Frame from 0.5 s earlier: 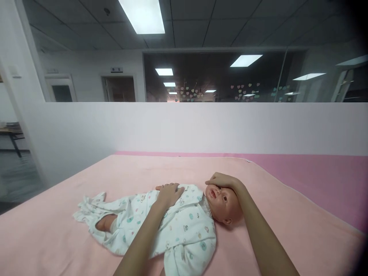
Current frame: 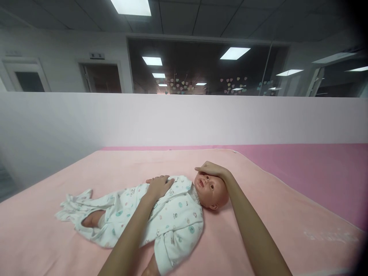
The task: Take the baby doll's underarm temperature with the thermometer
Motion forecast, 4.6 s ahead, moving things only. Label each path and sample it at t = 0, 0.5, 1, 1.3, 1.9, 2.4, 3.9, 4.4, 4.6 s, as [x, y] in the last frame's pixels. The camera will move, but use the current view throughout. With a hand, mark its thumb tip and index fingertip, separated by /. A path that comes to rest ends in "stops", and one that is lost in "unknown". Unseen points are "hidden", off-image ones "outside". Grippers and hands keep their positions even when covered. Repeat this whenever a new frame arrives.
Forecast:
left hand: [174, 179]/[171, 178] [174, 179]/[171, 179] [174, 179]/[171, 179] [174, 179]/[171, 179] [174, 179]/[171, 179] [170, 176]/[170, 177] [176, 175]/[177, 177] [176, 174]/[177, 176] [178, 177]/[180, 179]
right hand: [195, 169]/[199, 177] [195, 174]/[202, 179] [196, 173]/[204, 176] [196, 175]/[206, 177] [196, 176]/[198, 178] [190, 190]/[189, 184] [186, 178]/[184, 181] [183, 177]/[182, 181] [188, 171]/[189, 175]

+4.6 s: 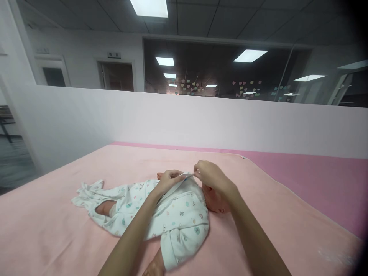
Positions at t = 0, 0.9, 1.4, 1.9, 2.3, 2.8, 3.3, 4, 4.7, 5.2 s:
glass thermometer with blue end: [190, 174] [203, 150] [215, 150] [241, 233] [250, 241] stops
left hand: [186, 176]/[187, 178] [189, 139]/[196, 146] [189, 150]/[191, 144] [197, 186]/[200, 187] [193, 190]/[199, 188] [193, 183]/[194, 185] [188, 179]/[190, 182] [191, 184]/[194, 183] stops
right hand: [197, 172]/[197, 175] [218, 152]/[213, 149] [236, 155]/[230, 151] [259, 233]/[250, 229] [267, 252]/[261, 250] [238, 225]/[235, 219] [190, 197]/[185, 191] [193, 192]/[186, 188] stops

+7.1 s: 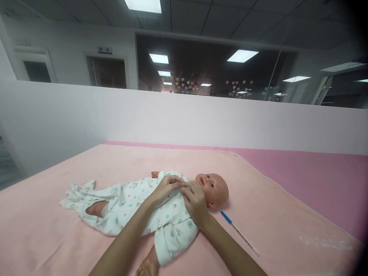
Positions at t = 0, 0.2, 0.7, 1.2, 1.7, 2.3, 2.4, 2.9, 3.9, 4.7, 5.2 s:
left hand: [183, 184]/[187, 182] [183, 183]/[188, 182] [183, 193]/[188, 183] [182, 188]/[187, 184] [181, 188]/[187, 186] [183, 187]/[185, 185] [183, 186]/[184, 185] [182, 186]/[185, 183] [181, 187]/[186, 183] [170, 190]/[172, 187] [168, 192]/[170, 184]
right hand: [186, 190]/[178, 191] [187, 190]/[178, 191] [188, 189]/[181, 186] [187, 189]/[183, 183] [186, 191]/[180, 184] [187, 191]/[181, 183] [187, 190]/[181, 183] [188, 191]/[182, 182] [187, 189]/[181, 186] [184, 190]/[178, 187] [172, 198]/[168, 194]

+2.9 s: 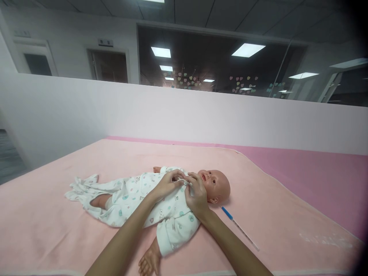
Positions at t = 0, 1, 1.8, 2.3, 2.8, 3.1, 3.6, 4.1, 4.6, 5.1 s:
left hand: [184, 181]/[187, 178] [183, 182]/[188, 179] [172, 185]/[174, 182] [170, 187]/[172, 179] [170, 186]/[172, 178] [171, 186]/[173, 179] [171, 186]/[173, 178] [171, 187]/[173, 180] [171, 190]/[174, 178] [172, 191]/[176, 182]
right hand: [190, 186]/[184, 177] [189, 184]/[183, 181] [186, 185]/[181, 182] [174, 193]/[170, 188] [175, 190]/[173, 190] [175, 189]/[173, 190] [175, 189]/[172, 189] [175, 188]/[172, 187] [177, 186]/[174, 189] [178, 187]/[176, 186]

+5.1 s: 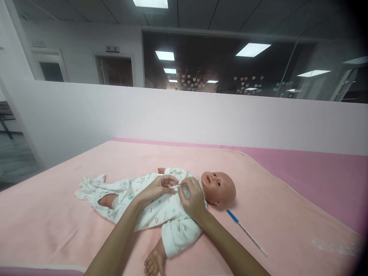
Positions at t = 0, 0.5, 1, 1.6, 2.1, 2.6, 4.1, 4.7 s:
left hand: [176, 192]/[180, 183] [173, 190]/[180, 183] [174, 186]/[179, 182] [162, 192]/[169, 182] [164, 191]/[168, 184] [165, 190]/[168, 183] [167, 194]/[167, 188] [162, 199]/[165, 187]
right hand: [182, 188]/[181, 187] [178, 191]/[178, 191] [179, 188]/[177, 186] [165, 196]/[167, 190] [163, 197]/[166, 199] [166, 202]/[166, 198] [167, 194]/[167, 195] [169, 193]/[169, 196]

